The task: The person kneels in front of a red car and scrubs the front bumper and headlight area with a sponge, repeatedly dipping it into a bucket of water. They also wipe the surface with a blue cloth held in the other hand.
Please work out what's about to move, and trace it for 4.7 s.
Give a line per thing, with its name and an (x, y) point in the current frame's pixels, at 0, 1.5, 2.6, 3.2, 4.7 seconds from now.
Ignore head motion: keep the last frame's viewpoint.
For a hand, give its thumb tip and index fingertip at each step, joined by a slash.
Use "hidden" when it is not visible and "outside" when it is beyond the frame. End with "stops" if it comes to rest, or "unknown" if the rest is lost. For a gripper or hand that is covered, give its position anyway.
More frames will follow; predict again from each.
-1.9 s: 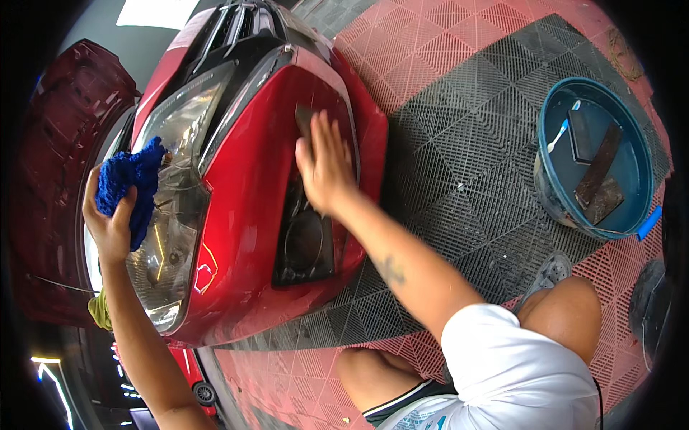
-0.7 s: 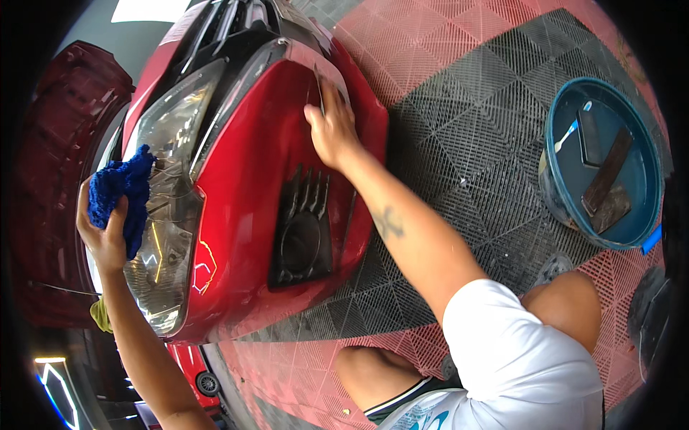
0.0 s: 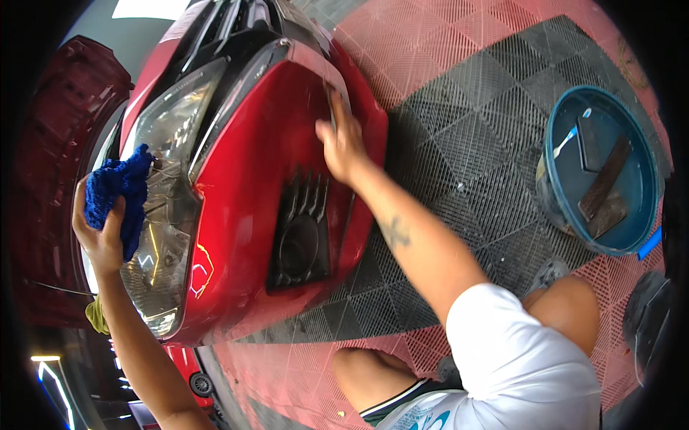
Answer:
gray-green sandpaper piece: (332, 104) (336, 143) hidden hidden hidden
left hand: (116, 199)/(102, 174) (114, 204)/(104, 179) (113, 193)/(102, 169) (110, 188)/(100, 165) (106, 187)/(96, 163)
right hand: (320, 124)/(338, 92) (327, 172)/(340, 132) (333, 211)/(340, 178) (334, 261)/(336, 232) (325, 227)/(333, 192)

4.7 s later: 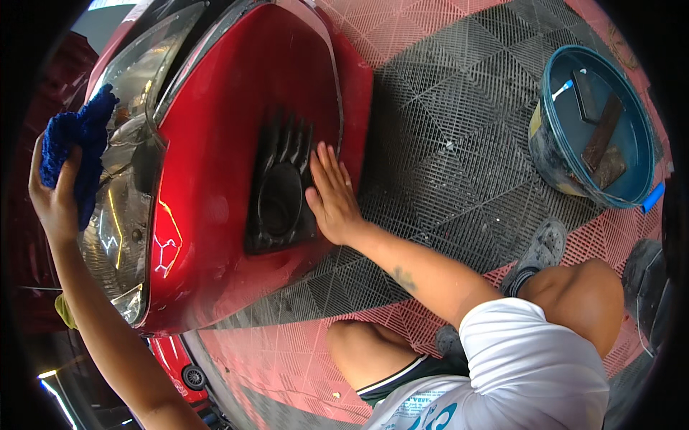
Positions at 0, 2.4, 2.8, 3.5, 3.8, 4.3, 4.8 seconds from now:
blue microfiber cloth: (78, 150) hidden (80, 130) (86, 127) (74, 153) (73, 149) (77, 157)
right hand: (313, 174)/(321, 136) (325, 239)/(325, 206) (323, 202)/(324, 167) (329, 176)/(337, 143) (331, 191)/(341, 158) (331, 149)/(342, 112) (338, 149)/(341, 113)

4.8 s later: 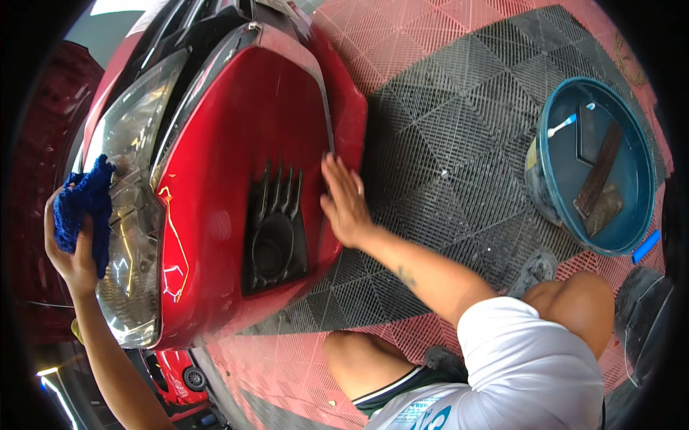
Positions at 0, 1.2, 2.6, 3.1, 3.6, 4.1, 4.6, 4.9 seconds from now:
gray-green sandpaper piece: hidden hidden hidden (317, 142) (308, 141) (278, 135) (275, 113) (280, 116)
right hand: (327, 193)/(329, 157) (313, 157)/(318, 122) (318, 206)/(315, 172) (322, 184)/(298, 159) (323, 180)/(295, 160) (292, 174)/(264, 148) (262, 170)/(269, 122) (271, 99)/(279, 70)

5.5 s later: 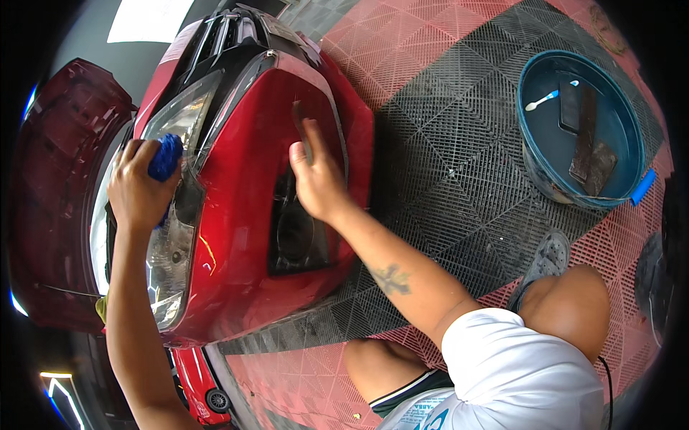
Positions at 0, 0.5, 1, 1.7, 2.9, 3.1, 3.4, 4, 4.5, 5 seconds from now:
blue microfiber cloth: (165, 161) (139, 149) (143, 140) (162, 131) (158, 140) (159, 113) (178, 123) (223, 278) (198, 287) (187, 253)
gray-green sandpaper piece: (303, 127) (267, 167) hidden hidden (261, 188) (308, 141) (371, 89) (359, 47) (624, 128) (661, 232)
left hand: (170, 164)/(153, 144) (148, 139)/(121, 128) (153, 137)/(129, 131) (172, 126)/(149, 117) (169, 134)/(145, 128) (170, 116)/(145, 106) (189, 140)/(167, 116) (241, 288)/(229, 290) (215, 294)/(202, 295) (204, 262)/(180, 255)
right hand: (294, 145)/(307, 123) (258, 183)/(281, 148) (270, 117)/(282, 91) (249, 137)/(268, 100) (251, 217)/(258, 169) (284, 81)/(293, 70) (355, 80)/(363, 73) (361, 55)/(354, 38) (637, 123)/(636, 122) (665, 260)/(666, 234)

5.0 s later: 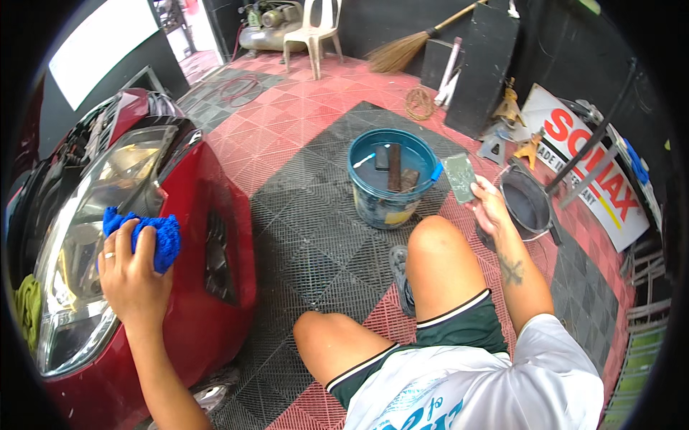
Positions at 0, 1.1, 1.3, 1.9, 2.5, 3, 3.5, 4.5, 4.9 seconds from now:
blue microfiber cloth: (149, 236) (135, 254) (134, 258) (126, 267) (124, 277) (130, 272) (130, 271) stops
gray-green sandpaper piece: (460, 177) (410, 161) hidden hidden hidden hidden hidden hidden hidden
left hand: (156, 256)/(147, 230) (142, 274)/(130, 246) (141, 277)/(129, 250) (134, 283)/(120, 256) (126, 289)/(113, 265) (138, 290)/(121, 261) (137, 289)/(123, 260) (141, 287)/(127, 257) (142, 285)/(126, 256)
right hand: (471, 185)/(465, 177) (425, 150)/(419, 149) (435, 171)/(433, 174) (420, 171)/(415, 171) (397, 183)/(393, 181) (400, 206)/(399, 200) (398, 208)/(395, 202) (392, 214)/(388, 206) (391, 214)/(387, 207)

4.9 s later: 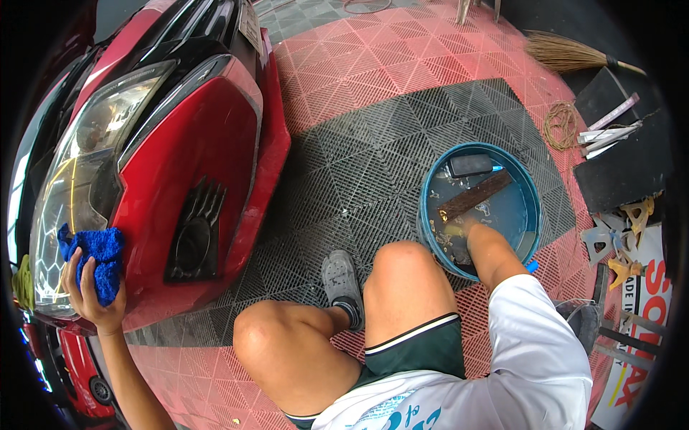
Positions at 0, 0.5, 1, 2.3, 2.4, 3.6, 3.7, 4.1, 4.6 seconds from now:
bunch of yellow and black sandpaper sheets: (454, 229) (457, 225) (468, 216) (470, 230) (470, 229) (474, 202) (476, 200) (482, 201) (486, 198)
left hand: (107, 271)/(88, 255) (101, 267)/(84, 254) (97, 263)/(81, 253) stops
right hand: (454, 234)/(456, 220) (447, 213)/(442, 215) (468, 199)/(464, 207) (470, 211)/(472, 211) (470, 212)/(472, 210) (481, 176)/(466, 182) (481, 178)/(469, 183) (491, 165)/(468, 176) (493, 166)/(460, 173)

